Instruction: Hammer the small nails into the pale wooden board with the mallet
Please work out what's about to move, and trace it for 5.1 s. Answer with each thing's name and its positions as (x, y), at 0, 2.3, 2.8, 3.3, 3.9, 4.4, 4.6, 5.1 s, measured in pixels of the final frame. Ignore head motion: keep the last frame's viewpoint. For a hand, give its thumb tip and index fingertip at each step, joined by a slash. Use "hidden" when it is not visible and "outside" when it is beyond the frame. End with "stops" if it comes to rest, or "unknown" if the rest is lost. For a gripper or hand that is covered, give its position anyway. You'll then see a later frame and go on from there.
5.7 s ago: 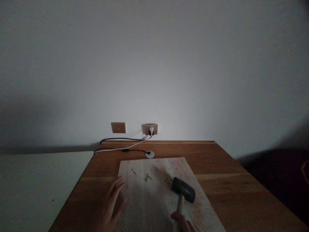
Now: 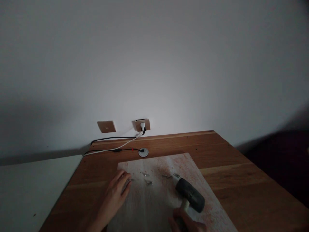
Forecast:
black rubber mallet with wooden handle: hidden hidden hidden (167, 157) (142, 173) stops
left hand: (128, 181)/(131, 180) (131, 174)/(134, 169) (132, 173)/(136, 174) (132, 175)/(135, 170) (131, 178)/(133, 163) stops

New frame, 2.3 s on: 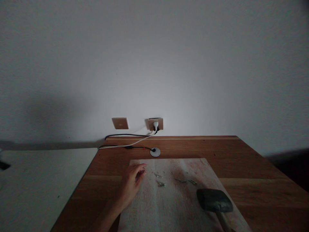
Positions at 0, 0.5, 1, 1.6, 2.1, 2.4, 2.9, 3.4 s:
black rubber mallet with wooden handle: hidden hidden (184, 160) (154, 173) stops
left hand: (143, 172)/(147, 167) (144, 172)/(148, 173) (143, 173)/(147, 169) (143, 176)/(145, 162) stops

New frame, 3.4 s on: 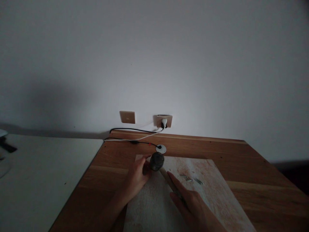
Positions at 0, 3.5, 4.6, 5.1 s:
black rubber mallet with wooden handle: (161, 169) (181, 173) (170, 169) (169, 169)
left hand: (149, 171)/(152, 157) (156, 169)/(161, 162) (155, 170)/(160, 156) (158, 171)/(162, 158)
right hand: (173, 193)/(166, 173) (195, 205)/(190, 183) (184, 197)/(177, 175) unknown

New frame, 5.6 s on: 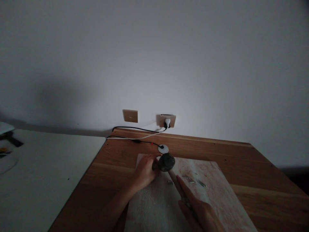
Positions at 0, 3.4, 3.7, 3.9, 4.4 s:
black rubber mallet with wooden handle: (170, 170) hidden hidden (184, 173) (178, 172)
left hand: (158, 170)/(163, 163) (164, 170)/(168, 174) (164, 169)/(171, 168) (162, 169)/(170, 160) (161, 170)/(169, 157)

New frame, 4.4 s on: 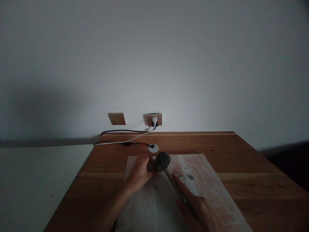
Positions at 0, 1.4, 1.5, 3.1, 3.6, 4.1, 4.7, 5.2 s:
black rubber mallet with wooden handle: (167, 169) (166, 171) (167, 171) hidden hidden hidden (174, 169) (178, 164)

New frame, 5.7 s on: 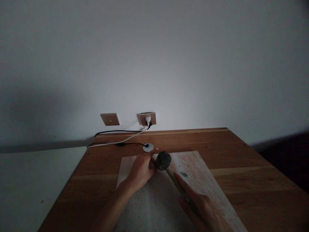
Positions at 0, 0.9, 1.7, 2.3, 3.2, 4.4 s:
black rubber mallet with wooden handle: (168, 168) (168, 168) (169, 168) (168, 169) (201, 167) (187, 169)
left hand: (153, 168)/(158, 150) (151, 169)/(156, 148) (154, 169)/(158, 150) (151, 169)/(158, 151) (166, 164)/(173, 163) (162, 166)/(167, 165)
right hand: (180, 194)/(174, 175) (181, 198)/(172, 177) (182, 197)/(174, 174) (182, 198)/(176, 174) (215, 199)/(208, 176) (201, 200)/(196, 177)

